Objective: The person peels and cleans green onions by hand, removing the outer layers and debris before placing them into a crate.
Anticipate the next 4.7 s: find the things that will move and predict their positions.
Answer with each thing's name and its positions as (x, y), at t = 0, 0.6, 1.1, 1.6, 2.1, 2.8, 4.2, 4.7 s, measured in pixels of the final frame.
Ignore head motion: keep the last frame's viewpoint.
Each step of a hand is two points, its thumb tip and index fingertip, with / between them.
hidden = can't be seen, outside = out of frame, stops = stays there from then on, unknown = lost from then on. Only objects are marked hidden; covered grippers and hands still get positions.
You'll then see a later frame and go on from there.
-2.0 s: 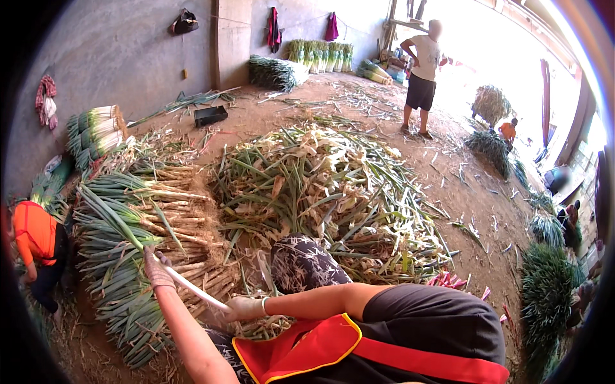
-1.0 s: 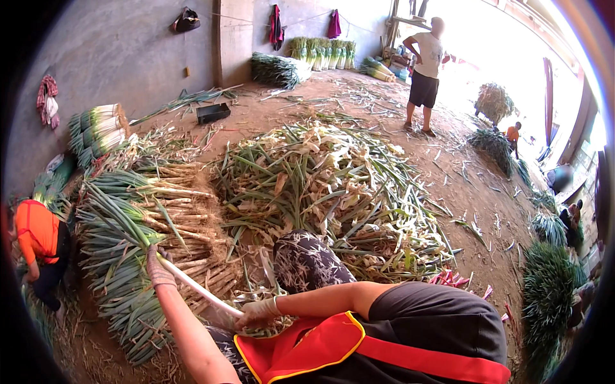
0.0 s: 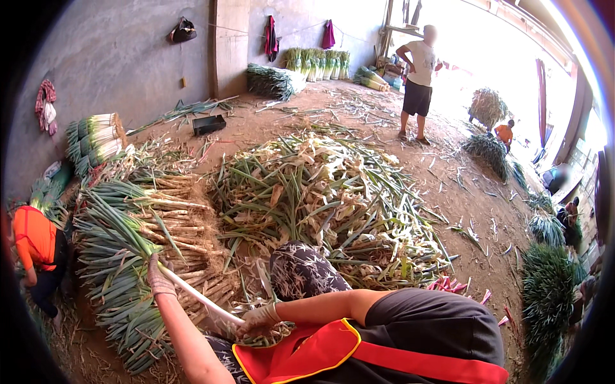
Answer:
green onion with peeled white stalk: (156, 262) (150, 265) (145, 270) (143, 269) (145, 266) (152, 268) (147, 278) (139, 282)
left hand: (152, 254)/(155, 256) (144, 256)/(151, 256) (136, 260)/(146, 262) (134, 260)/(144, 262) (137, 258)/(146, 260) (140, 260)/(151, 261) (134, 268)/(144, 268) (128, 272)/(138, 275)
right hand: (239, 333)/(242, 337) (224, 329)/(232, 335) (225, 331)/(230, 335) (224, 334)/(230, 335) (209, 312)/(204, 291) (229, 329)/(231, 327) (264, 321)/(261, 316) (307, 224)/(302, 188)

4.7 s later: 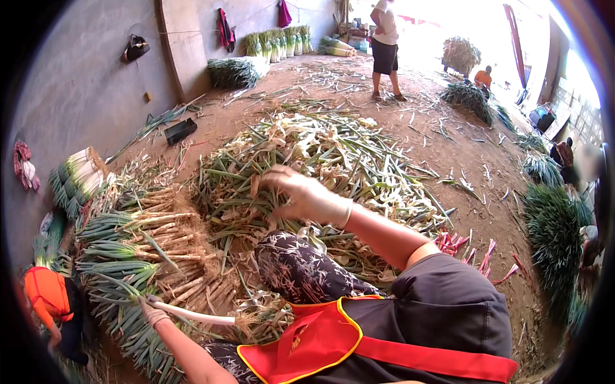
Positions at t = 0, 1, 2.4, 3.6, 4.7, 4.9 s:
green onion with peeled white stalk: (149, 301) (160, 294) (158, 296) (150, 304) (160, 299) (156, 301)
left hand: (137, 296)/(146, 295) (151, 287)/(158, 287) (148, 290)/(154, 291) (142, 297)/(150, 297) (151, 293)/(158, 293) (146, 296)/(154, 295)
right hand: (276, 214)/(264, 179) (312, 287)/(296, 279) (267, 210)/(265, 210) (239, 318)/(238, 314) (283, 310)/(276, 302) (279, 269)/(266, 254)

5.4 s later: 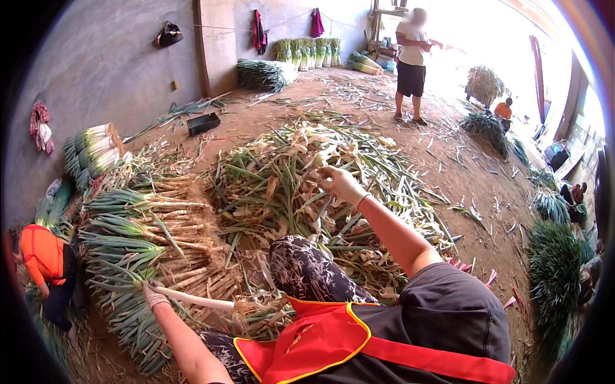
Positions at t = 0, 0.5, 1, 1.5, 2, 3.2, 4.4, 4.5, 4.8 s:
right hand: (320, 185)/(320, 173) (320, 199)/(324, 197) (316, 190)/(319, 183) (320, 193)/(324, 188) (317, 199)/(321, 193) (326, 202)/(328, 197) (325, 174)/(325, 170) (324, 171)/(325, 167) (301, 158)/(302, 154)

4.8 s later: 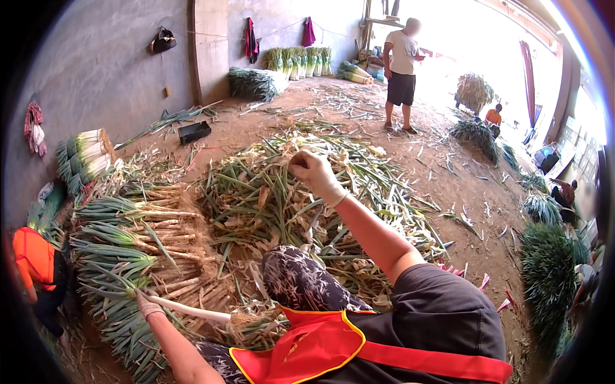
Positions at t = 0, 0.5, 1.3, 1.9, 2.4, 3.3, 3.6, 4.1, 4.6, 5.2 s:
green onion with peeled white stalk: (143, 295) (142, 296) (142, 299) (150, 291) (145, 293) (146, 293) (148, 293) (136, 294) (173, 277) (136, 320)
left hand: (136, 288)/(144, 291) (134, 288)/(143, 291) (135, 289)/(144, 292) (140, 285)/(148, 291) (137, 286)/(146, 291) (142, 284)/(150, 288) (137, 286)/(144, 288) (129, 284)/(132, 284) (199, 278)/(203, 282) (160, 318)/(163, 315)
right hand: (294, 169)/(295, 165) (300, 189)/(301, 185) (317, 176)/(313, 167) (379, 163)/(380, 163) (393, 169)/(394, 170) (390, 165)/(383, 165) (284, 217)/(279, 218) (208, 328)/(210, 327) (225, 306)/(226, 303) (241, 338)/(227, 325)

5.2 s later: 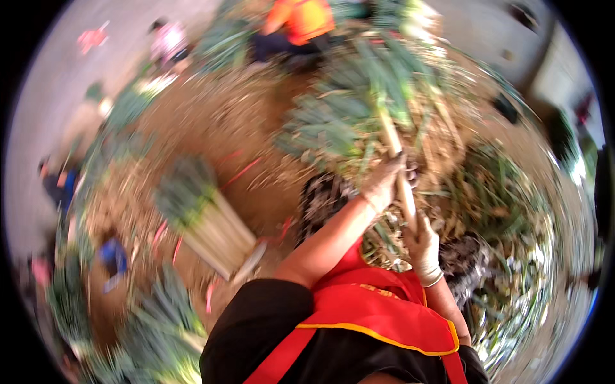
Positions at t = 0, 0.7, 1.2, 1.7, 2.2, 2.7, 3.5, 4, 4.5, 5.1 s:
green onion with peeled white stalk: (386, 123) (161, 279) hidden hidden hidden hidden hidden hidden hidden hidden
green onion with long leaves and dirty outer skin: hidden hidden hidden (426, 102) (422, 97) (364, 91) (299, 101) (302, 110) (308, 102) (310, 94)
left hand: (404, 148)/(405, 149) (176, 288)/(176, 285) (202, 246)/(195, 241) (353, 146)/(354, 134) (358, 139)/(358, 129) (345, 105)/(351, 104) (304, 102)/(313, 102) (302, 103)/(306, 101) (318, 107)/(319, 105) (341, 116)/(351, 122)
right hand: (405, 231)/(413, 214) (367, 223)/(364, 219) (365, 240)/(368, 237) (407, 182)/(414, 177) (410, 166)/(411, 168) (382, 203)/(389, 197) (360, 190)/(364, 187) (387, 114)/(389, 110) (361, 184)/(364, 178) (366, 174)/(370, 165)

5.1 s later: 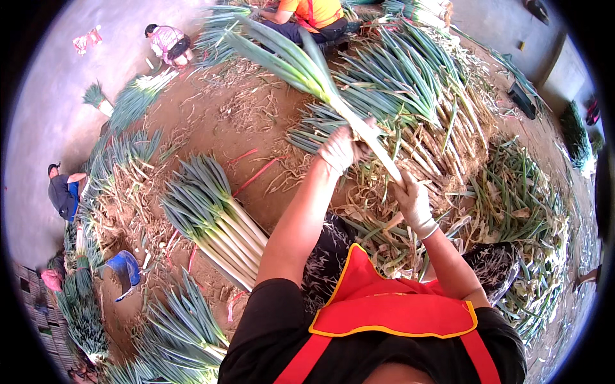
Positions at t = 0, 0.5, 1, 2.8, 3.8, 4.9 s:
green onion with long leaves and dirty outer skin: (337, 103) (345, 90) (347, 105) (307, 128) (297, 132) (317, 124)
left hand: (362, 119)/(373, 126) (343, 102)/(352, 93) (346, 105)/(349, 96) (276, 108)/(286, 105) (297, 113)/(300, 118) (323, 108)/(326, 112)
right hand: (392, 185)/(396, 175) (398, 185)/(394, 180) (362, 131)/(365, 130) (422, 220)/(422, 217) (381, 202)/(377, 198) (385, 194)/(387, 184)

